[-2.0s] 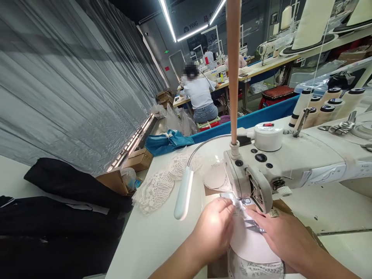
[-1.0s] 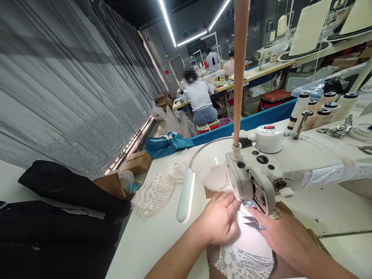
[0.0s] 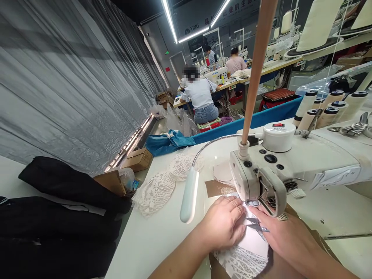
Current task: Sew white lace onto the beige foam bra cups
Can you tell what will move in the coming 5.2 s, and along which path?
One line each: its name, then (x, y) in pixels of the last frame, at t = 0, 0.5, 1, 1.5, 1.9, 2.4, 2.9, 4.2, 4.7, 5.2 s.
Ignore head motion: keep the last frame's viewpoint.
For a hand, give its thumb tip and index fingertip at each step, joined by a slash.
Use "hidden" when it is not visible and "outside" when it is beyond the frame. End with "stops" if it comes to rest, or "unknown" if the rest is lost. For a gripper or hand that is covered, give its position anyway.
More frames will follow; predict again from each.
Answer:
black metal thread snips: (258, 226) (261, 232) (262, 235) (260, 229) (267, 233) (262, 231) (261, 229) (264, 267) (267, 260) (268, 249)
beige foam bra cup with white lace: (243, 242) (239, 237) (238, 237) (237, 233) (238, 230) (236, 227) (236, 222) (236, 267) (243, 267) (246, 274)
left hand: (246, 228)/(248, 210) (241, 226)/(248, 215) (245, 225)/(248, 216) (244, 220)/(246, 209) (244, 227)/(250, 219) (243, 227)/(251, 215) (242, 221)/(248, 208) (219, 215)/(224, 205) (215, 231)/(218, 229) (243, 258)/(241, 249)
right hand: (271, 223)/(250, 209) (275, 229)/(249, 215) (277, 235)/(250, 219) (272, 225)/(251, 215) (278, 230)/(252, 215) (275, 227)/(250, 212) (273, 227)/(251, 210) (265, 266)/(242, 252) (274, 255)/(250, 251) (271, 250)/(250, 239)

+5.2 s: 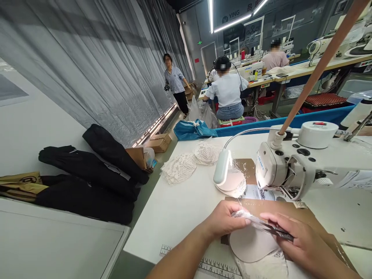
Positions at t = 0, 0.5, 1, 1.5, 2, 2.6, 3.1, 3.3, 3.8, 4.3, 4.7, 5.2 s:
black metal thread snips: (277, 231) (279, 226) (270, 228) (268, 228) (274, 224) (269, 229) (264, 228) (264, 226) (279, 232) (294, 239) (265, 216) (270, 220)
beige foam bra cup with white lace: (253, 240) (255, 247) (255, 249) (256, 249) (263, 251) (262, 251) (263, 252) (263, 253) (256, 252) (292, 262) stops
beige foam bra cup with white lace: (232, 182) (232, 182) (232, 182) (232, 182) (232, 182) (232, 182) (232, 182) (232, 182) (240, 189) (234, 222) (243, 231) (245, 238)
left hand: (255, 226)/(252, 223) (260, 228)/(256, 226) (264, 232)/(261, 230) (257, 229)/(256, 218) (253, 223)/(247, 222) (256, 227)/(254, 218) (259, 231)/(258, 219) (258, 230)/(257, 212) (238, 187)/(240, 177) (234, 201)/(230, 207) (238, 216)/(240, 208) (258, 225)/(252, 220)
right hand: (279, 233)/(261, 219) (270, 224)/(258, 212) (261, 228)/(252, 224) (258, 225)/(253, 215) (265, 223)/(260, 216) (261, 228)/(250, 223) (259, 227)/(251, 228) (260, 225)/(254, 229) (262, 249)/(249, 252) (287, 242)/(285, 245) (251, 212)/(258, 226) (256, 215)/(256, 222)

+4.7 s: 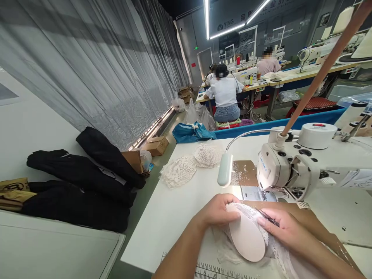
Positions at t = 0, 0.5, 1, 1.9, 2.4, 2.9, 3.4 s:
black metal thread snips: (268, 218) (273, 221) (273, 223) (271, 231) (268, 218) (264, 219) (266, 225)
beige foam bra cup with white lace: (248, 234) (251, 243) (252, 248) (250, 248) (252, 248) (251, 245) (252, 249)
left hand: (242, 219)/(243, 211) (262, 227)/(255, 223) (262, 228)/(261, 224) (236, 229)/(237, 226) (257, 232)/(254, 220) (258, 223)/(258, 222) (262, 234)/(249, 235)
right hand: (254, 214)/(261, 229) (260, 217)/(259, 224) (266, 223)/(261, 226) (261, 228)/(275, 243) (256, 217)/(260, 229) (264, 220)/(256, 220) (258, 223)/(256, 229)

